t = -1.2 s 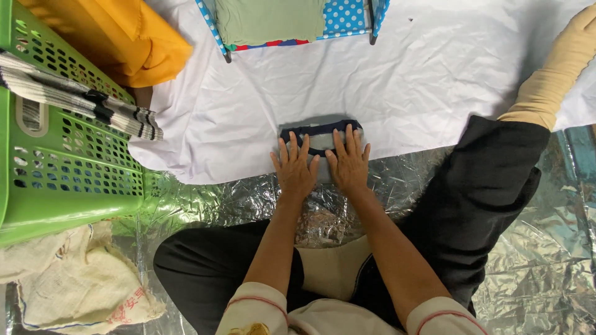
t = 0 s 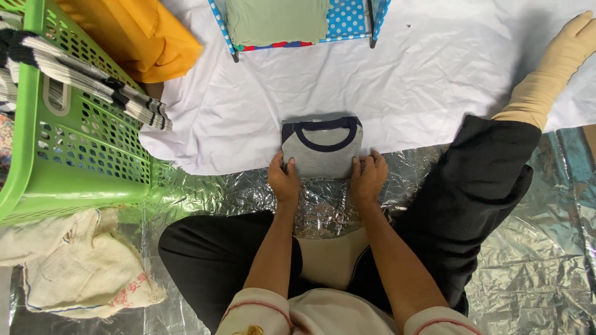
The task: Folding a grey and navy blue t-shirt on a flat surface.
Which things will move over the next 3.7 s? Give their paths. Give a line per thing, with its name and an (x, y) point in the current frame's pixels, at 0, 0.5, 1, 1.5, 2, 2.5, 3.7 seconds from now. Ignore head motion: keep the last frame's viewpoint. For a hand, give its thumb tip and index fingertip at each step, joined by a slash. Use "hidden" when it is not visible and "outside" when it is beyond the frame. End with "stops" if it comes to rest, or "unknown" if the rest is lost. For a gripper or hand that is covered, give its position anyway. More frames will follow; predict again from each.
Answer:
grey and navy t-shirt: (321, 149) (322, 150) (323, 149) (320, 150) (308, 131) (256, 110) (220, 86)
left hand: (292, 160)/(281, 153) (292, 162)/(279, 163) (298, 163)/(287, 169) (293, 161)/(288, 162) (278, 144)/(266, 144) (231, 128)/(228, 126) (226, 115)/(212, 97)
right hand: (353, 159)/(360, 160) (358, 156)/(364, 159) (354, 151)/(354, 157) (343, 149)/(359, 149) (337, 133)/(339, 124) (288, 110)/(292, 101) (251, 107)/(243, 89)

